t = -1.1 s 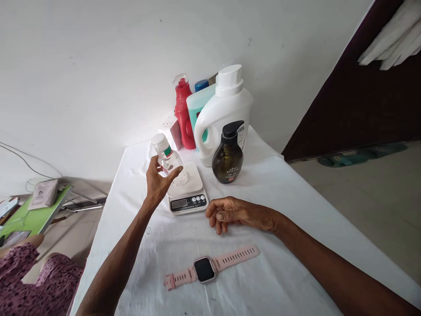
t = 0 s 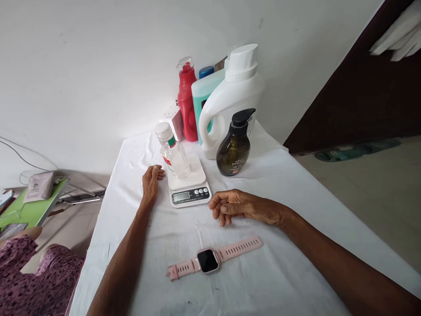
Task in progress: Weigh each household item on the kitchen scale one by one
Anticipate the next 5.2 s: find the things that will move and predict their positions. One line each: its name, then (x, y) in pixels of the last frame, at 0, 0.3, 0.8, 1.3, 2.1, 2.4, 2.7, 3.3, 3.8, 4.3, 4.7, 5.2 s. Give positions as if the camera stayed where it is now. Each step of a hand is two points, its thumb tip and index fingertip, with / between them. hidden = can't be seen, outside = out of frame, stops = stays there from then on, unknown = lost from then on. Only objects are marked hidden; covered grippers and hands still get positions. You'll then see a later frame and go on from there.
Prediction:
clear bottle with white cap: (174, 154) (174, 154) (174, 154) (172, 150) (262, 159) (268, 168) stops
white cardboard box: (173, 122) (173, 122) (173, 122) (173, 122) (173, 122) (173, 122) (173, 122) (172, 123) (167, 125) (157, 149) (181, 158) (178, 159)
left hand: (156, 164)/(162, 169) (160, 166)/(163, 169) (161, 166)/(163, 170) (187, 156)/(171, 152) (287, 179)/(261, 154) (286, 188)/(261, 166) (284, 188)/(258, 163) (178, 133)/(161, 124) (170, 128)/(156, 129) (149, 160)/(135, 146) (172, 172)/(161, 153) (169, 172)/(158, 154)
right hand: (218, 209)/(213, 211) (218, 209)/(213, 211) (218, 210)/(213, 211) (220, 215)/(212, 213) (206, 225)/(213, 219) (206, 224)/(214, 219) (208, 225)/(218, 222) (209, 220)/(214, 220) (211, 217)/(213, 218) stops

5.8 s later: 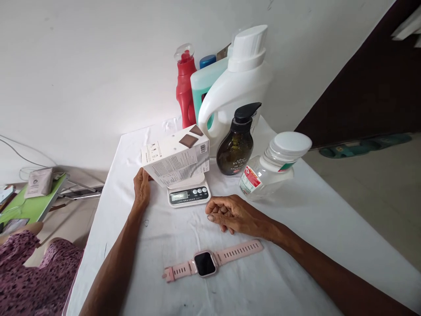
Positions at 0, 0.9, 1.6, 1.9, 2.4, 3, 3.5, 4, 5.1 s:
white cardboard box: (176, 158) (176, 158) (138, 134) (134, 132) (134, 129) (133, 120) (121, 121) stops
red detergent bottle: (186, 91) (186, 91) (186, 91) (186, 91) (186, 91) (186, 91) (187, 94) (158, 121) (162, 141)
left hand: (147, 166)/(152, 176) (161, 174)/(149, 157) (133, 141)/(127, 139) (131, 139)/(125, 136) (149, 139)/(146, 141) (154, 129)/(146, 132) (190, 98)/(188, 118) (149, 118)/(148, 135) (146, 143)/(139, 166)
right hand: (205, 219)/(210, 218) (205, 217)/(211, 218) (207, 213)/(213, 219) stops

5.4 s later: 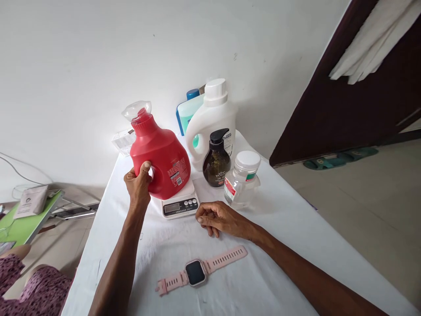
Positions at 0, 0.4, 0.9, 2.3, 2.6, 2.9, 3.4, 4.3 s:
red detergent bottle: (160, 159) (159, 160) (160, 157) (160, 157) (160, 157) (159, 157) (152, 147) (149, 130)
left hand: (148, 160)/(142, 178) (131, 163)/(141, 177) (142, 180)/(145, 195) (151, 187)/(146, 196) (148, 182)/(148, 193) (141, 172)/(148, 178) (145, 145)/(137, 161) (147, 127)/(145, 137)
right hand: (195, 220)/(200, 223) (195, 219)/(200, 222) (195, 218)/(199, 221) (195, 216)/(199, 220) (196, 217)/(200, 220) (197, 215)/(199, 220) (197, 212)/(200, 218) (197, 208)/(200, 217)

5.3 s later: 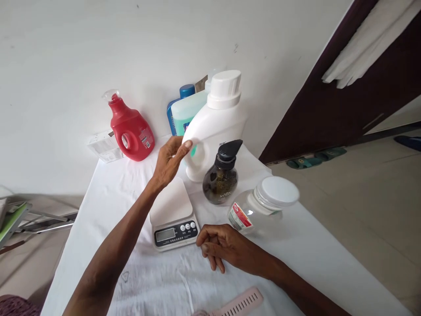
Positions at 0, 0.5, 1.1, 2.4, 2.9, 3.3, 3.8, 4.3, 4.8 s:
large white detergent jug: (214, 127) (209, 130) (152, 136) (140, 167) stops
left hand: (191, 140)/(188, 147) (204, 126)/(192, 142) (122, 134)/(117, 168) (98, 192)/(116, 202) (128, 202)/(129, 215) (132, 205)/(131, 215) (133, 206)/(132, 213) (95, 204)/(112, 201) (97, 171)/(108, 194)
right hand: (198, 246)/(201, 250) (199, 250)/(203, 252) (199, 253)/(201, 253) (197, 254)/(198, 252) (195, 257)/(197, 254) (196, 258)/(198, 254) (195, 257)/(197, 254) (195, 256)/(198, 255) (196, 248)/(198, 250)

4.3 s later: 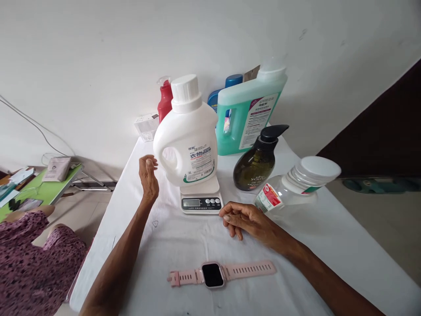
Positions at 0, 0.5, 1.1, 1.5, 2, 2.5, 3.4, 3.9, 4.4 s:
large white detergent jug: (187, 139) (189, 136) (138, 138) (140, 131) (141, 125) (139, 121) (154, 116) stops
translucent jug of green liquid: (247, 112) (247, 112) (247, 112) (247, 112) (247, 112) (247, 112) (249, 108) (236, 110) (196, 123)
left hand: (150, 158)/(157, 163) (162, 129)/(161, 152) (117, 130)/(115, 150) (120, 123)/(120, 140) (153, 142)/(131, 139) (149, 143)/(136, 142) (248, 100)/(233, 115) (242, 96)/(220, 116) (193, 120)/(177, 136)

